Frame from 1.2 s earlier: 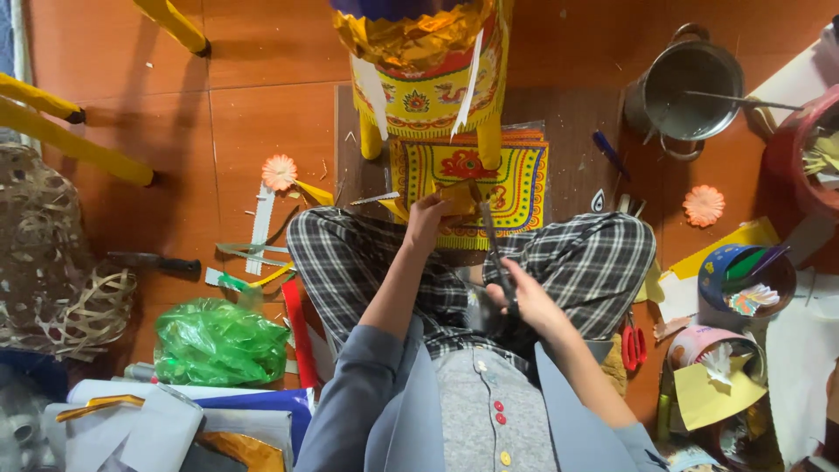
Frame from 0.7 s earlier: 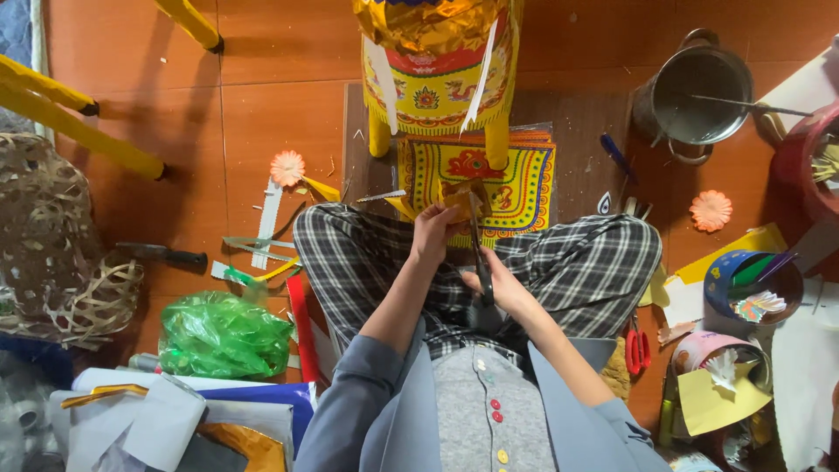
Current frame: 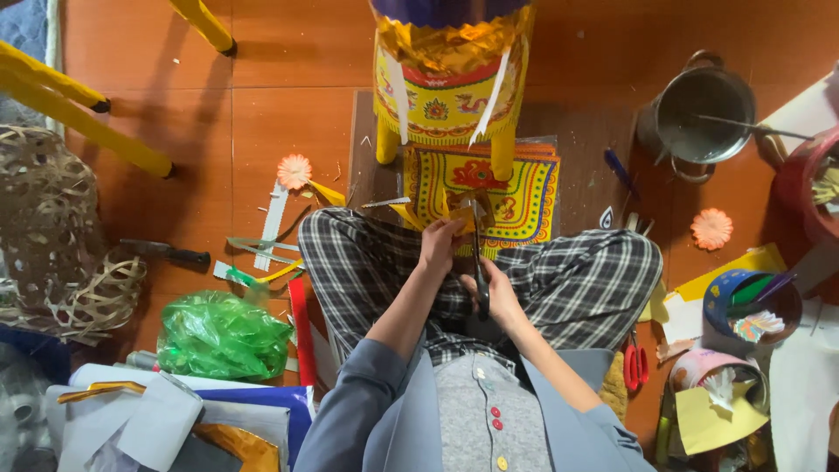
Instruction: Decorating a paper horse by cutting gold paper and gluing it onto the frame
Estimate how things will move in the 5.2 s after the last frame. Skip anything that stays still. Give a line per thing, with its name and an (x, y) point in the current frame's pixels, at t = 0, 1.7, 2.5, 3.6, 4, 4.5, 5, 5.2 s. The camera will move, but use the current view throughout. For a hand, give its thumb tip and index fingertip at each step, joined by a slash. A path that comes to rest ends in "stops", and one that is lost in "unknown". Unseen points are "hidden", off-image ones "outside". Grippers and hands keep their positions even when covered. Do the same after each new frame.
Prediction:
large black-handled scissors: (480, 266) hidden (489, 268) (513, 243) (513, 234) (508, 246) (477, 259) (476, 259)
left hand: (463, 217)/(459, 225) (444, 201)/(440, 206) (456, 205)/(453, 210) (474, 247)/(472, 238) (485, 251)/(480, 242) (443, 205)/(438, 212) (455, 207)/(453, 211) (452, 210)/(451, 214)

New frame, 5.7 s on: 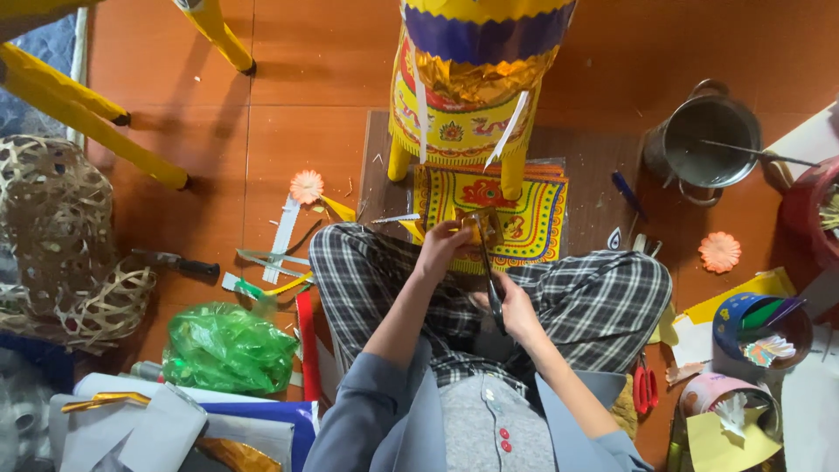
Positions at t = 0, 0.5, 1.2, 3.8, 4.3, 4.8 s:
large black-handled scissors: (490, 277) (490, 274) (509, 266) hidden hidden hidden
left hand: (469, 229)/(466, 227) (459, 226)/(459, 230) (471, 250)/(468, 252) (451, 230)/(451, 231) (453, 228)/(454, 231) (454, 220)/(455, 224)
right hand: (466, 296)/(482, 269) (468, 292)/(483, 275) (520, 301)/(522, 260) unknown

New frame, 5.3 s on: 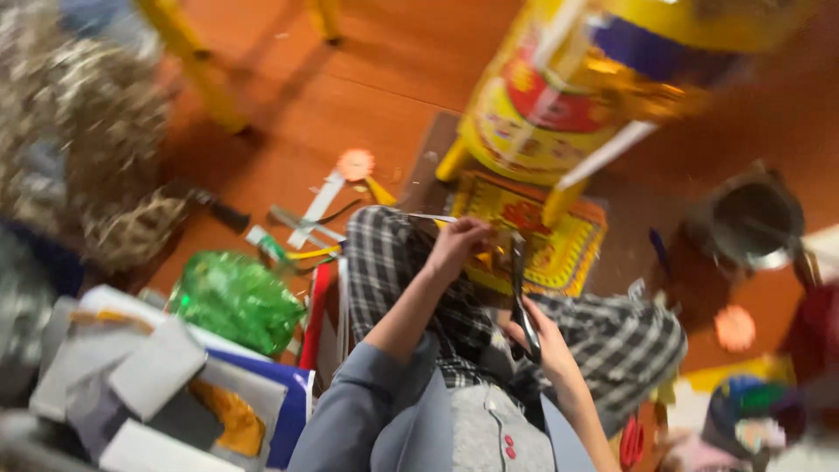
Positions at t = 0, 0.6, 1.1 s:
small piece of gold foil paper: (499, 245) (517, 242) (513, 242)
left hand: (491, 227)/(487, 228) (503, 232)/(500, 236) (506, 239)/(504, 244)
right hand: (500, 326)/(513, 299) (490, 320)/(507, 288) (505, 304)/(523, 278)

